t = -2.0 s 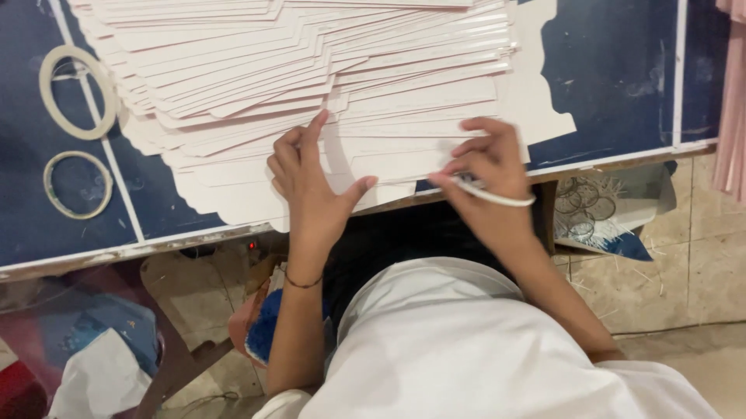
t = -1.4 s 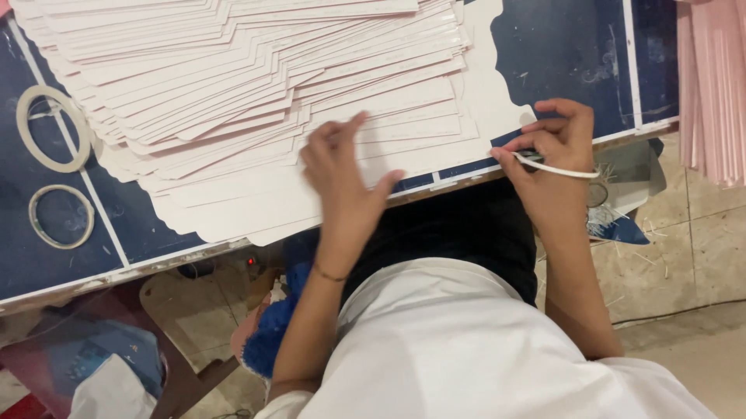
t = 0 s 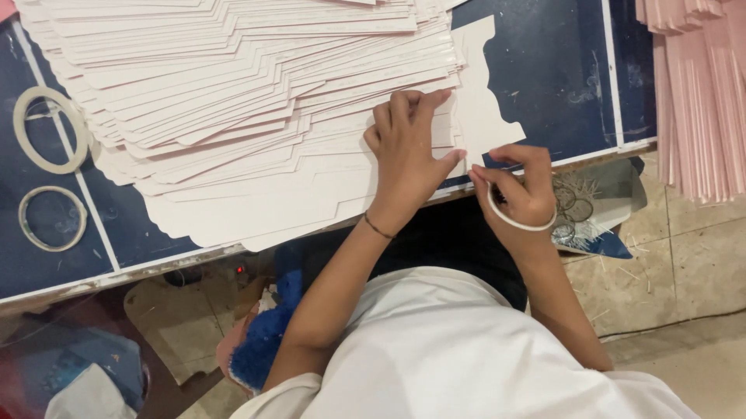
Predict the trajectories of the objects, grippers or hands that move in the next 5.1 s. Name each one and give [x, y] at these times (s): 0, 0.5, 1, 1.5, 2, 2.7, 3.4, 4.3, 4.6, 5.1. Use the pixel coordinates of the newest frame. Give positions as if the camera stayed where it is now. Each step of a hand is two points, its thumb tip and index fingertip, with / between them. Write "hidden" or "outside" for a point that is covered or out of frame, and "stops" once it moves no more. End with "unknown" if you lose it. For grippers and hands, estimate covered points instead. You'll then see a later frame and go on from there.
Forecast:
thin white tape roll: [520, 209] [527, 211] [418, 216] [424, 212] [549, 185] [551, 165] [535, 155] [548, 196] [437, 205] [406, 213]
pale die-cut box blank: hidden hidden hidden hidden [327, 179] [283, 153] [319, 170] [326, 170] hidden hidden
left hand: [460, 156]/[445, 97] [462, 156]/[446, 98] [335, 186]/[291, 128] [346, 195]/[293, 137] [403, 177]/[371, 124] [344, 111]/[389, 81] [388, 155]/[388, 88] [461, 130]/[443, 71] [338, 181]/[292, 118] [346, 193]/[288, 132]
right hand: [472, 167]/[478, 169] [471, 178]/[483, 177] [364, 205]/[365, 198] [369, 185]/[373, 180] [486, 159]/[500, 161] [492, 127]/[498, 132] [487, 127]/[490, 125] [488, 157]/[495, 152] [378, 192]/[381, 188] [354, 188]/[358, 187]

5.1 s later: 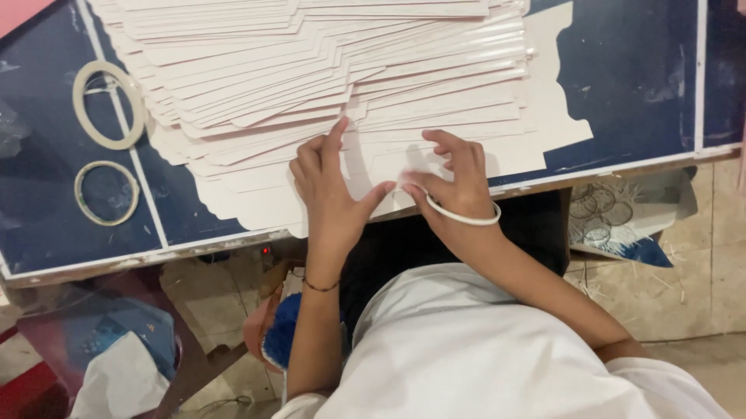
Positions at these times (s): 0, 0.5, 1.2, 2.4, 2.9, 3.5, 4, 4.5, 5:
thin white tape roll: [463, 209] [593, 191] [580, 171] [563, 162] [572, 208] [618, 221] hidden hidden hidden
thin white tape roll with green-printed core: [106, 193] [106, 193] [106, 193] [106, 193] [106, 193] [106, 193] [99, 168] [460, 226] [510, 161]
left hand: [399, 184]/[345, 119] [408, 182]/[370, 125] [416, 180]/[380, 126] [492, 144]/[486, 76] [498, 144]/[485, 76] [175, 157]/[139, 142] [94, 184]/[97, 181] [451, 212]/[450, 205] [490, 187]/[474, 158]
right hand: [409, 181]/[413, 180] [527, 174]/[541, 166] [525, 155]/[538, 154] [520, 139]/[529, 133] [518, 168]/[531, 172] [604, 216]/[599, 229] [629, 236]/[622, 236] [504, 217]/[475, 239] [470, 203]/[476, 191]

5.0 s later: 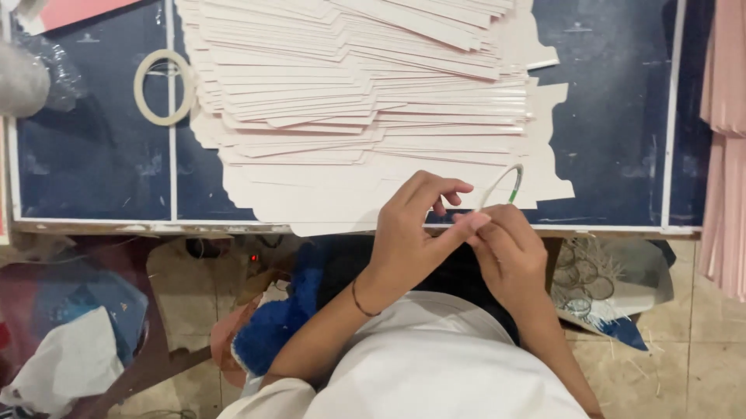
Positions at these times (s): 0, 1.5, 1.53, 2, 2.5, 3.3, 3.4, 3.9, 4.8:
thin white tape roll with green-printed core: [499, 196] [549, 247] [541, 246] [573, 232] [577, 231] [583, 235] [583, 232] [585, 237] [607, 281]
left hand: [479, 212]/[470, 187] [438, 192]/[437, 155] [434, 193]/[433, 155] [411, 178]/[409, 146] [474, 179]/[480, 146] [511, 187]/[502, 134] [510, 188]/[503, 135] [519, 191]/[513, 138] [513, 187]/[511, 142]
right hand: [461, 229]/[467, 220] [495, 213]/[504, 214] [488, 214]/[498, 215] [529, 191]/[536, 197] [533, 193]/[541, 199] [542, 184]/[549, 184] [542, 184]/[551, 181] [544, 186]/[550, 188] [569, 220]/[571, 223]

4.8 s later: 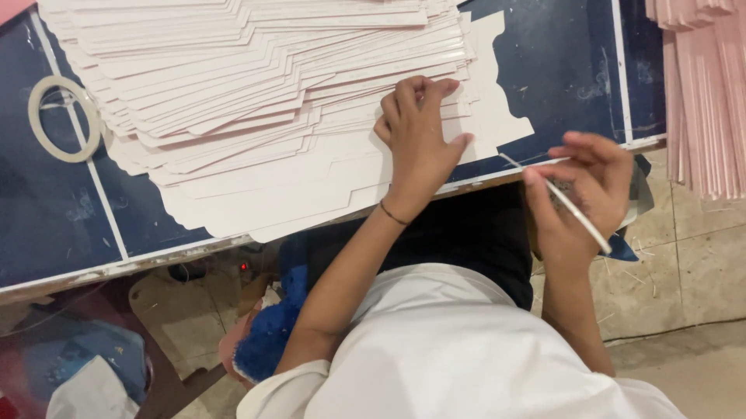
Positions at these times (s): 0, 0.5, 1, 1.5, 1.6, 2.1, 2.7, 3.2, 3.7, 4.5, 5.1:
thin white tape roll with green-printed core: [575, 214] [427, 208] [440, 204] [558, 167] [556, 167] [589, 157] [551, 162] [553, 194] [417, 194] [553, 167] [573, 158]
pale die-cut box blank: hidden hidden hidden [332, 175] [332, 175] [336, 156] [331, 163] hidden hidden hidden hidden
pale die-cut box blank: hidden hidden hidden hidden hidden hidden hidden hidden hidden [332, 177] [326, 160]
left hand: [467, 136]/[453, 88] [345, 183]/[307, 130] [354, 183]/[304, 132] [377, 172]/[337, 130] [405, 170]/[370, 121] [316, 151]/[354, 110] [463, 135]/[464, 85] [472, 129]/[465, 78] [344, 185]/[301, 128] [381, 173]/[340, 128] [295, 143]/[337, 98]
right hand: [525, 160]/[529, 162] [369, 192]/[376, 186] [383, 171]/[392, 162] [499, 140]/[513, 145] [496, 141]/[512, 147] [525, 99]/[540, 112] [501, 126]/[510, 126] [499, 151]/[506, 150] [359, 185]/[368, 184] [494, 142]/[506, 144] [514, 105]/[521, 119]

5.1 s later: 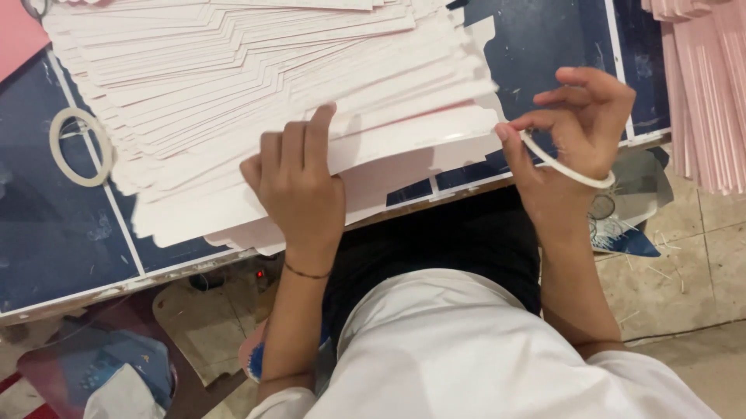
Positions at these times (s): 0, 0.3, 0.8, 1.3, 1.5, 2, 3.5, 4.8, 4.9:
thin white tape roll with green-printed core: [567, 163] [540, 154] [538, 177] [470, 201] [413, 206] [460, 188] [544, 160] [405, 212] [407, 215]
left hand: [293, 160]/[331, 114] [410, 164]/[396, 95] [474, 142]/[453, 78] [361, 156]/[329, 102] [337, 189]/[296, 136] [351, 191]/[292, 136] [465, 133]/[445, 77] [345, 190]/[278, 139] [348, 190]/[279, 138]
right hand: [504, 113]/[513, 126] [488, 128]/[498, 130] [490, 140]/[497, 145] [416, 179]/[417, 172] [357, 196]/[364, 193] [401, 168]/[414, 167] [487, 127]/[494, 121] [352, 189]/[358, 192] [356, 187]/[362, 186]

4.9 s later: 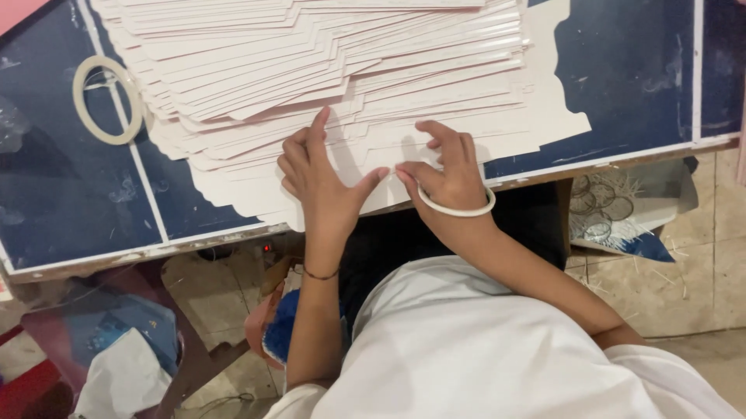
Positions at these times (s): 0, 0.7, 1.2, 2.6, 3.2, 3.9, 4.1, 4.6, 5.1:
thin white tape roll with green-printed core: [456, 203] [602, 171] [655, 159] [539, 187] [584, 178] [686, 137] [675, 130] [666, 132] [687, 152]
pale die-cut box blank: hidden [376, 168] [391, 146] [383, 141] hidden hidden hidden hidden hidden
left hand: [391, 172]/[325, 110] [457, 165]/[417, 102] [406, 110]/[443, 101] [444, 156]/[418, 88] [444, 172]/[400, 108] [507, 143]/[483, 86] [505, 143]/[477, 91] [572, 123]/[575, 52] [590, 111]/[579, 48]
right hand: [404, 169]/[411, 168] [547, 141]/[564, 146] [604, 90]/[617, 98] [479, 169]/[489, 165] [516, 145]/[535, 149] [619, 109]/[629, 114] [607, 103]/[622, 111] [608, 107]/[622, 110] [629, 108]/[637, 108]

